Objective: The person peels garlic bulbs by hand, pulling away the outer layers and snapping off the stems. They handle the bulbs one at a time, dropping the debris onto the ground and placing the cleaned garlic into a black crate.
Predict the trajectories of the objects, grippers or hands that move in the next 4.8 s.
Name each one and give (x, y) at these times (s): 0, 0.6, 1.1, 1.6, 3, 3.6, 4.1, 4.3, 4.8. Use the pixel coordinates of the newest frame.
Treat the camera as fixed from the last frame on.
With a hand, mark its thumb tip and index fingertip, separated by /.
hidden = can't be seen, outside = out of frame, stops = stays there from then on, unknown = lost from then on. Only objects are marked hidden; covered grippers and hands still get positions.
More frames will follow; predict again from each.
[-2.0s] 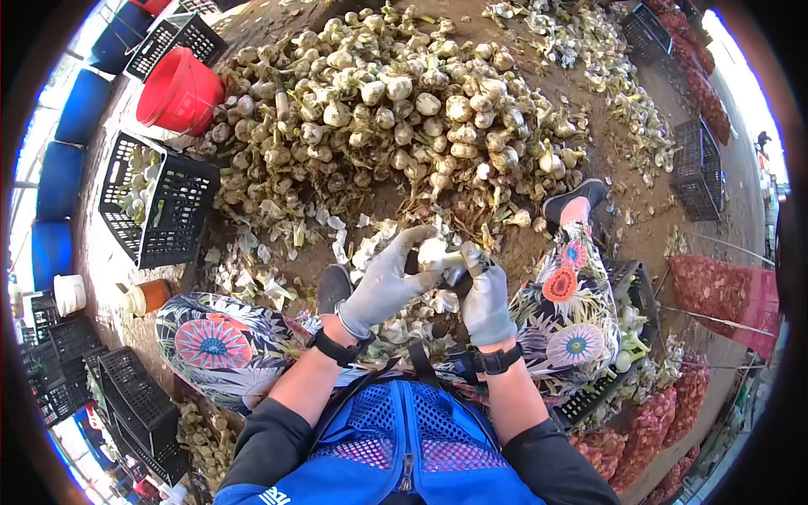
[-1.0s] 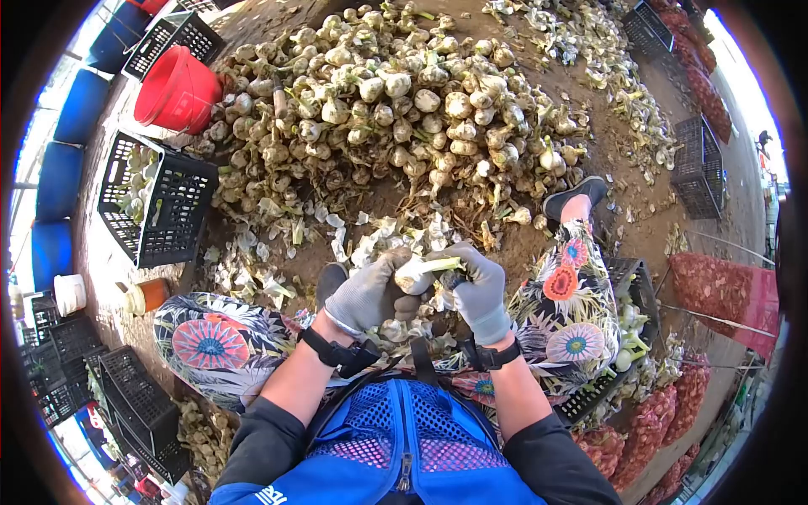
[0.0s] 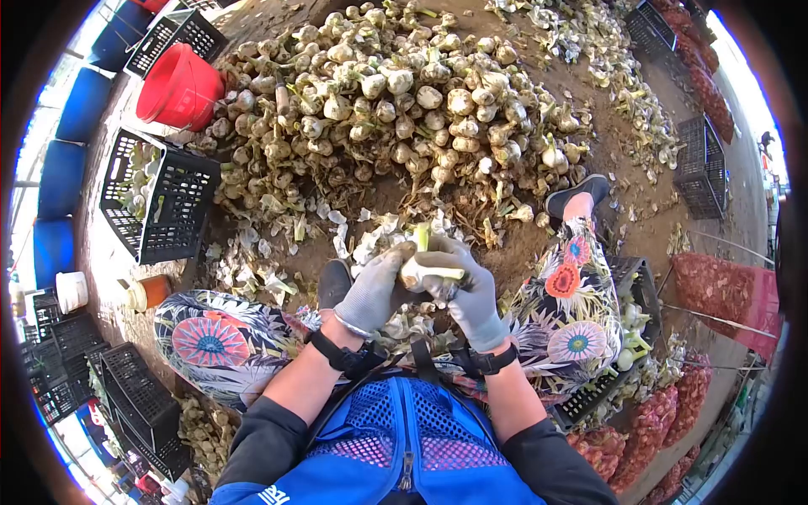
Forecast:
white garlic bulb with green stem: (415, 273) (471, 258) (462, 252) (170, 185) hidden hidden hidden hidden hidden
small garlic bulb with green stem: hidden hidden hidden hidden (418, 239) (411, 241) (409, 267) (414, 256) (728, 182)
left hand: (400, 247)/(420, 246) (433, 292)/(412, 283) (425, 282)/(417, 260) (165, 192)/(181, 172) (415, 251)/(415, 225) (398, 232)/(412, 222) (397, 239)/(417, 262) (396, 239)/(416, 250) (421, 237)/(425, 237)
right hand: (430, 280)/(429, 252) (498, 243)/(479, 239) (481, 231)/(466, 235) (447, 233)/(445, 225) (439, 229)/(431, 229) (426, 244)/(423, 233) (440, 256)/(427, 236) (433, 267)/(424, 242) (710, 211)/(703, 211)

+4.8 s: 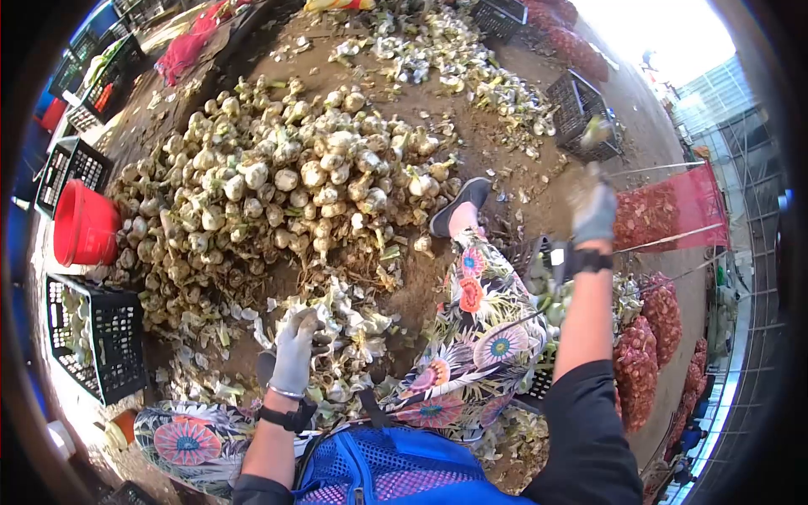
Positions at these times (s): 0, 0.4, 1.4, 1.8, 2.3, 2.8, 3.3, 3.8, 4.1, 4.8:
small tan garlic bulb: (423, 244) (423, 244) (315, 313) (317, 317) (317, 313) (577, 140) hidden hidden hidden hidden
large pale garlic bulb: (423, 186) (423, 186) (423, 186) (423, 186) (423, 186) (423, 186) (415, 174) (357, 281) (324, 306) (320, 339)
left hand: (311, 317)/(318, 312) (305, 315)/(310, 310) (312, 322)/(295, 298) (314, 328)/(306, 307) (306, 327)/(296, 301) (331, 323)/(313, 299) (321, 312)/(310, 298) (343, 301)/(316, 280) (333, 316)/(303, 287) (291, 323)/(322, 328)
right hand: (585, 168)/(577, 172) (432, 243)/(436, 240) (322, 303)/(319, 299) (320, 310)/(318, 311) (325, 316)/(317, 304) (569, 174)/(566, 175) (412, 176)/(417, 164) (365, 259)/(360, 259) (336, 290)/(333, 293) (340, 332)/(324, 319)

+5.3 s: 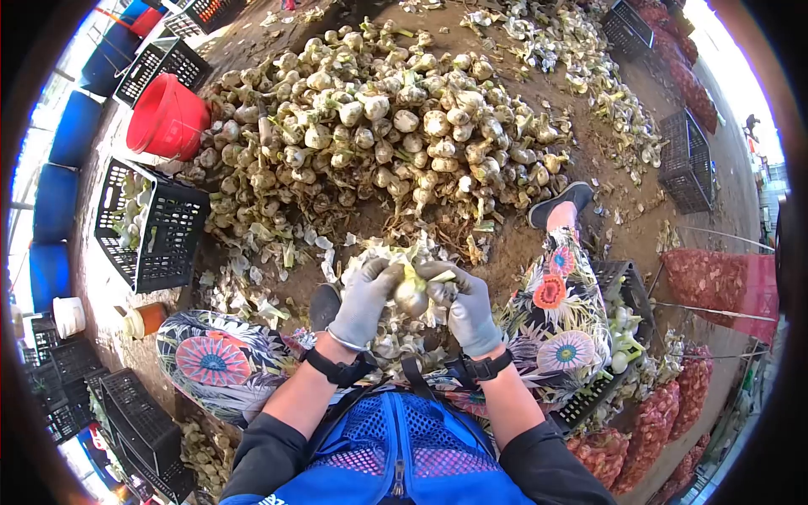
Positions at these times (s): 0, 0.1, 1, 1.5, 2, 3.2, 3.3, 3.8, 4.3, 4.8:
large pale garlic bulb: (412, 295) (432, 281) (576, 303) hidden hidden hidden hidden hidden hidden hidden
large brown-skinned garlic bulb: (487, 168) (487, 168) (487, 168) (487, 168) (459, 213) (402, 273) (407, 273) (405, 282) (419, 322) (461, 289)
left hand: (396, 264)/(406, 264) (388, 266)/(392, 265) (437, 294)/(435, 263) (415, 274)/(418, 261) (425, 249)/(406, 225) (401, 269)/(399, 244) (411, 275)/(402, 242) (394, 269)/(405, 258) (411, 289)/(442, 293) (412, 292)/(416, 282)
right hand: (435, 285)/(427, 272) (455, 268)/(445, 265) (612, 307)/(611, 301) (551, 234)/(557, 218) (477, 207)/(477, 187) (439, 268)/(434, 261) (440, 267)/(434, 264) (432, 277)/(426, 264) (446, 282)/(449, 259) (479, 280)/(477, 278)

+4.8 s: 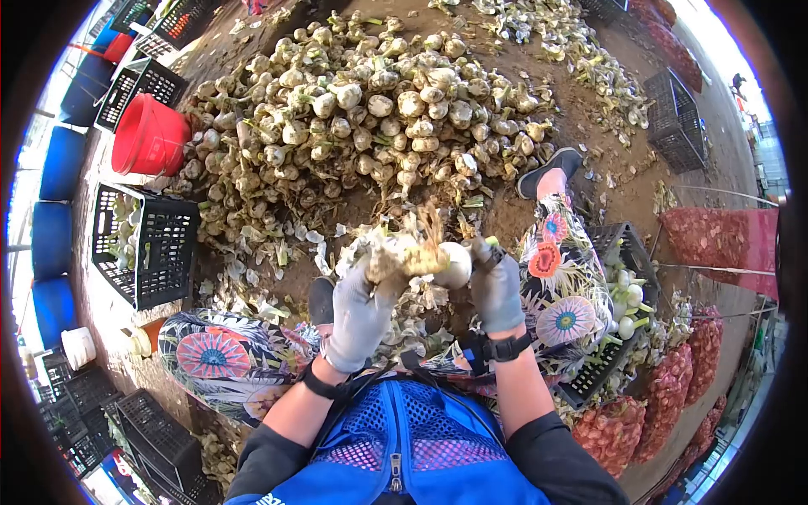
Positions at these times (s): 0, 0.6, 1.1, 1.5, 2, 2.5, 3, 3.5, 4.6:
large brown-skinned garlic bulb: (451, 265) (461, 282) (458, 264) (633, 294) hidden hidden hidden hidden hidden
small garlic bulb with long stem: (443, 213) (443, 213) (443, 213) (443, 213) (440, 213) (399, 233) (389, 249) (386, 274) (404, 255)
left hand: (395, 271)/(399, 261) (438, 296)/(427, 277) (443, 305)/(436, 293) (389, 267)/(398, 254) (392, 240)/(396, 249) (408, 257)/(401, 223) (406, 261)/(396, 237) (381, 251)/(406, 261) (403, 262)/(406, 258)
right hand: (467, 253)/(466, 252) (491, 255)/(467, 256) (497, 246)/(470, 250) (649, 290)/(654, 284) (440, 232)/(451, 223) (437, 231)/(430, 222) (416, 247)/(410, 247) (418, 273)/(401, 252) (426, 259)/(426, 248)

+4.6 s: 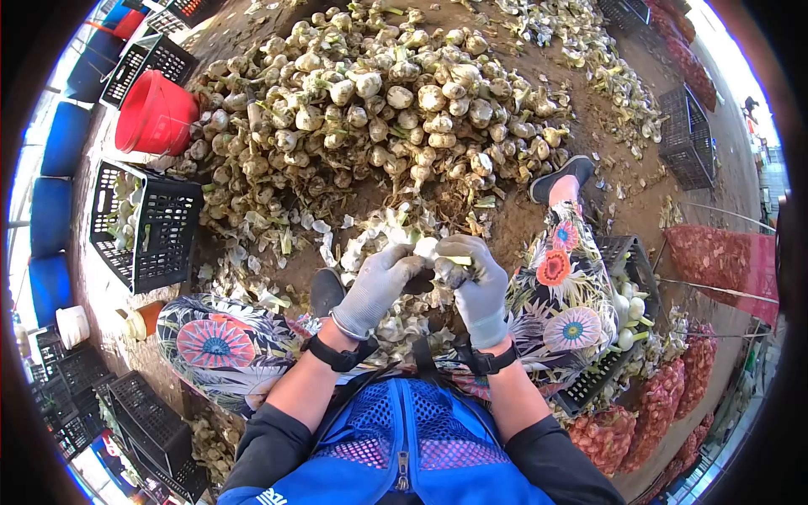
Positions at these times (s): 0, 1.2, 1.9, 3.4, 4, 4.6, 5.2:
small garlic bulb with long stem: (423, 256) (416, 262) (418, 269) (413, 266) (408, 277) (440, 260) (414, 265)
left hand: (418, 262)/(420, 257) (397, 248)/(399, 249) (416, 258)/(424, 256) (405, 258)/(420, 249) (401, 260)/(421, 273) (394, 248)/(406, 242) (414, 267)/(416, 252)
right hand: (444, 261)/(444, 250) (444, 258)/(440, 252) (450, 254)/(444, 250) (444, 275)/(432, 252) (441, 277)/(424, 260) (463, 253)/(454, 244) (438, 277)/(428, 259)

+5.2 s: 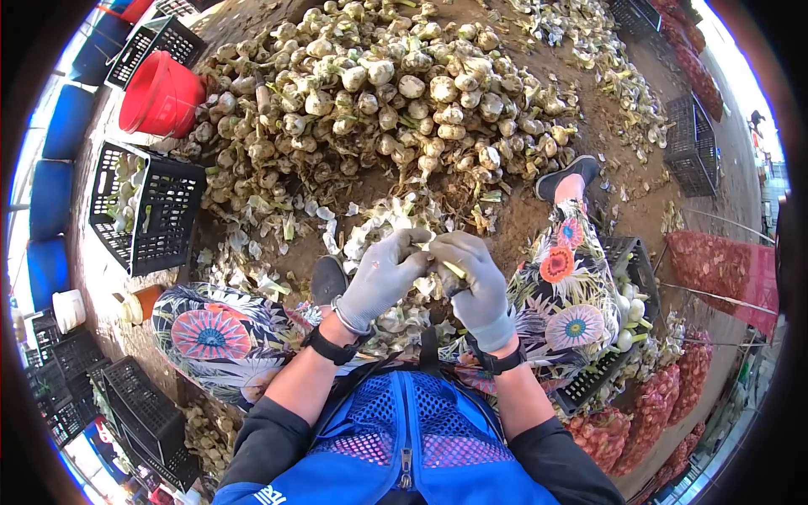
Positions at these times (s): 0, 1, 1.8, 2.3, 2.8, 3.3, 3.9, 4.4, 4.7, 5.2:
small garlic bulb with long stem: (425, 251) (454, 242) hidden hidden hidden hidden hidden hidden hidden hidden
small dirty garlic bulb with thin stem: hidden hidden hidden (471, 183) (426, 226) (421, 233) (413, 243) (408, 249) (414, 244) (410, 236)
left hand: (423, 255)/(425, 240) (428, 278)/(424, 263) (236, 177)/(265, 182) (409, 215)/(402, 204) (430, 250)/(423, 209) (426, 254)/(421, 218) (398, 227)/(425, 235) (403, 245)/(408, 236) (430, 252)/(413, 222) (396, 228)/(422, 227)
right hand: (447, 266)/(438, 247) (477, 236)/(460, 236) (474, 212)/(475, 208) (470, 195)/(474, 194) (448, 219)/(441, 210) (447, 232)/(443, 223) (439, 248)/(429, 227) (426, 255)/(418, 236) (436, 250)/(428, 234) (449, 243)/(454, 218)

